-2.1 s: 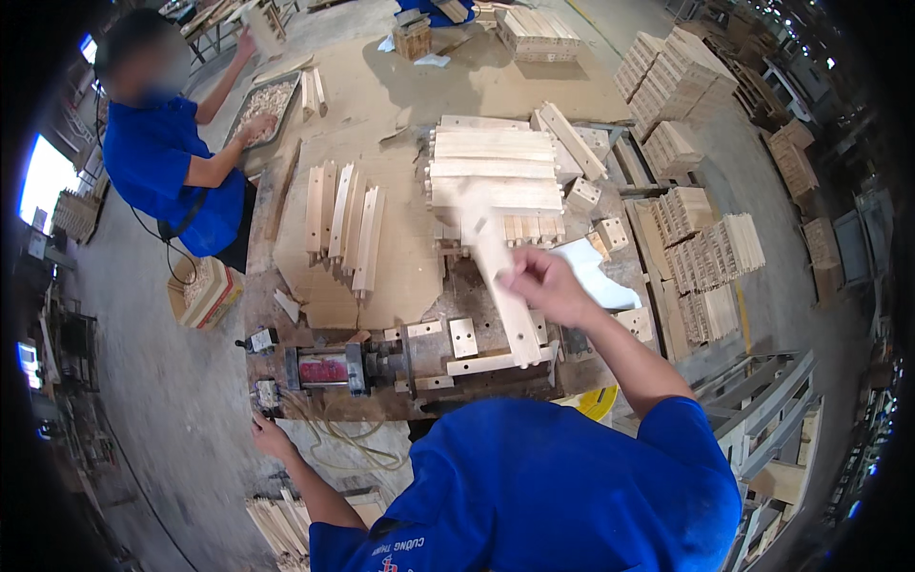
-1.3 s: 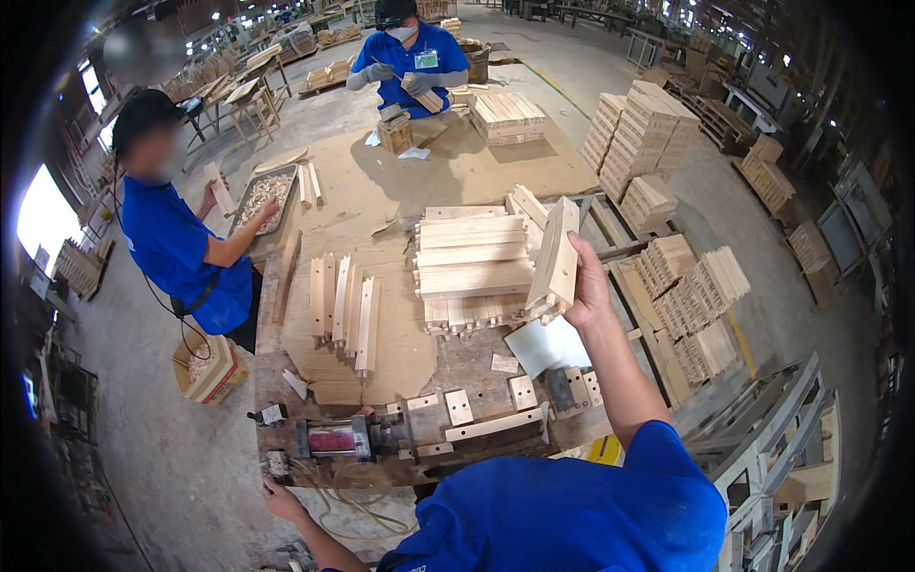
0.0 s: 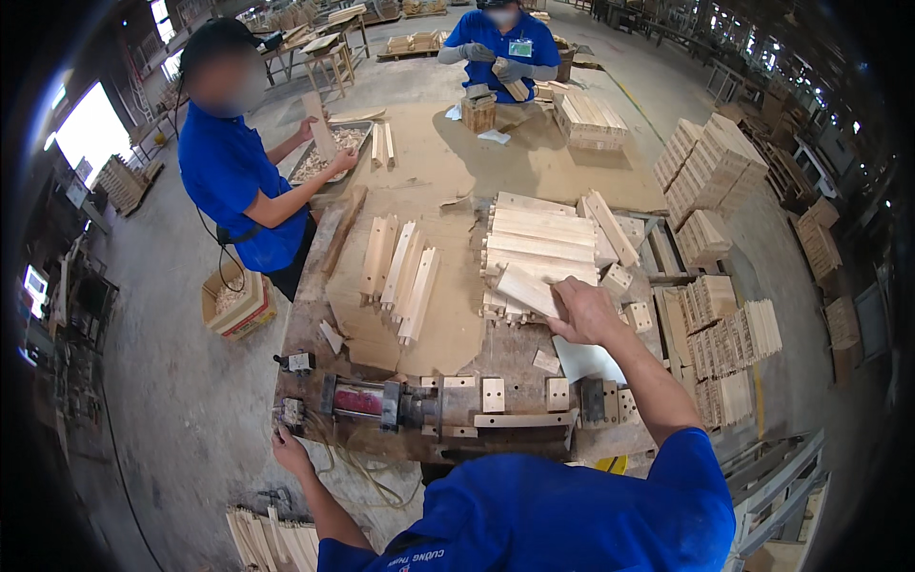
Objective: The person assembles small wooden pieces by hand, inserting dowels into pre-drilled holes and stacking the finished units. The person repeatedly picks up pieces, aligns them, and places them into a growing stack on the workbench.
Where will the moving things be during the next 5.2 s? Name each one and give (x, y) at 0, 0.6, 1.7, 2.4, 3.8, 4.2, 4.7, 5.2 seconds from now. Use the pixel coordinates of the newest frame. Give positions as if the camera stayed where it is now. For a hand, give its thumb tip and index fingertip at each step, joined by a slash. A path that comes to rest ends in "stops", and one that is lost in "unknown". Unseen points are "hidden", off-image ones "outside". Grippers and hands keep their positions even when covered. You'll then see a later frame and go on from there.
drilled wooden rail with dowel ends: (535, 293) (549, 316) (545, 310) hidden hidden hidden hidden hidden
left hand: (277, 419)/(274, 421) (362, 344)/(354, 334) (481, 230)/(493, 237) (487, 199)/(507, 210) (468, 237)/(507, 250) (468, 240)/(484, 257) (425, 270)/(443, 277) (478, 353)/(495, 355)
right hand: (552, 320)/(559, 288) (559, 301)/(552, 312) (629, 295)/(629, 299) (600, 225)/(586, 231) (600, 269)/(575, 275) (610, 272)/(590, 274) (644, 449)/(642, 418) unknown

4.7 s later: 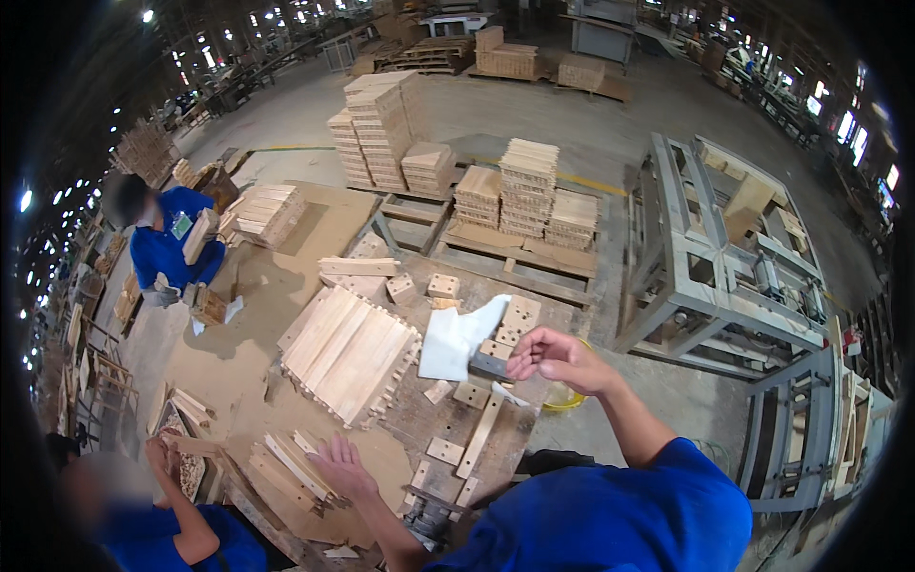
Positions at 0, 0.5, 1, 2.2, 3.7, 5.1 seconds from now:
left hand: (307, 456)/(322, 440) (395, 455)/(408, 436) (567, 395)/(567, 393) (535, 350)/(557, 345) (545, 353)/(560, 343) (421, 398)/(420, 395)
right hand: (540, 368)/(514, 352) (784, 535)/(746, 558) (857, 429)/(845, 436) (656, 289)/(648, 283) (550, 222)/(542, 224) (383, 241)/(384, 252)

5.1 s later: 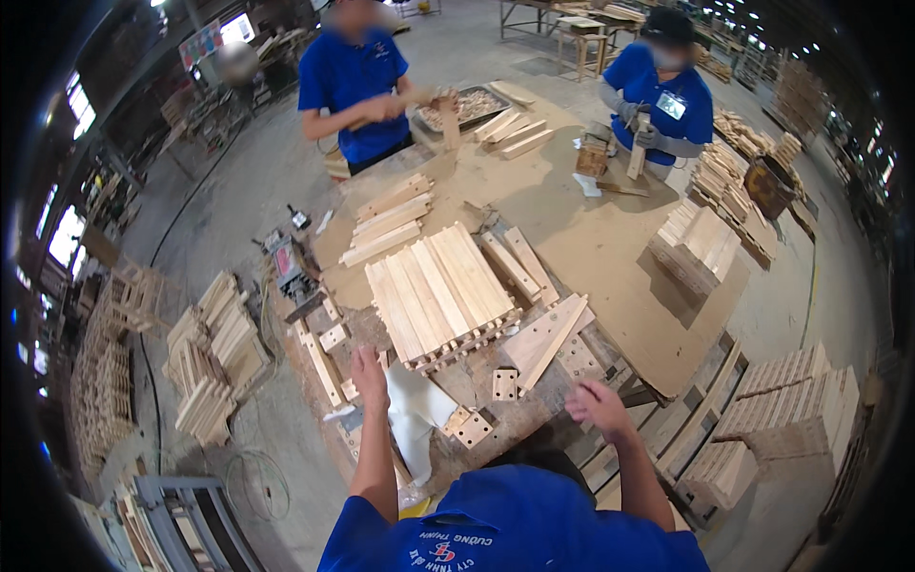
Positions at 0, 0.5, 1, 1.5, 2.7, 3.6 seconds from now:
left hand: (365, 342)/(376, 345) (392, 341)/(400, 342) (365, 332)/(369, 330) (365, 257)/(376, 259) (401, 319)/(415, 313) (397, 310)/(411, 302)
right hand: (578, 391)/(571, 387) (520, 302)/(521, 287) (513, 317)/(520, 281) (507, 285)/(505, 272) (493, 260)/(478, 274) (481, 262)/(467, 276)

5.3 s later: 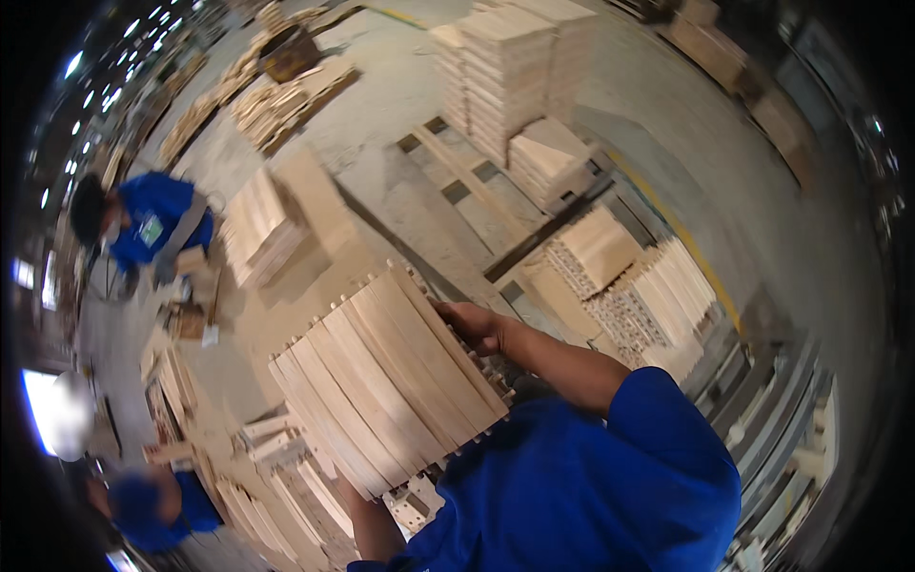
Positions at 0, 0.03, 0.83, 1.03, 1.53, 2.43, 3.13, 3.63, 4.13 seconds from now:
square stack of doweled wooden rails: (389, 380) (399, 368) (514, 246) (513, 227) (545, 225) (595, 186) (591, 191) (574, 227) (575, 244)
left hand: (333, 421)/(353, 407) (338, 413)/(359, 399) (422, 223)/(446, 233) (416, 200)/(441, 210) (463, 193)/(487, 207) (569, 149)/(577, 170) (609, 147)/(607, 162) (604, 203)/(589, 207) (615, 231)/(596, 231)
right hand: (428, 300)/(409, 322) (445, 289)/(423, 311) (598, 241)/(564, 238) (594, 230)/(559, 224) (624, 226)/(592, 214) (653, 220)/(632, 198) (606, 241)/(600, 224) (571, 275)/(578, 257) (559, 286)/(562, 273)

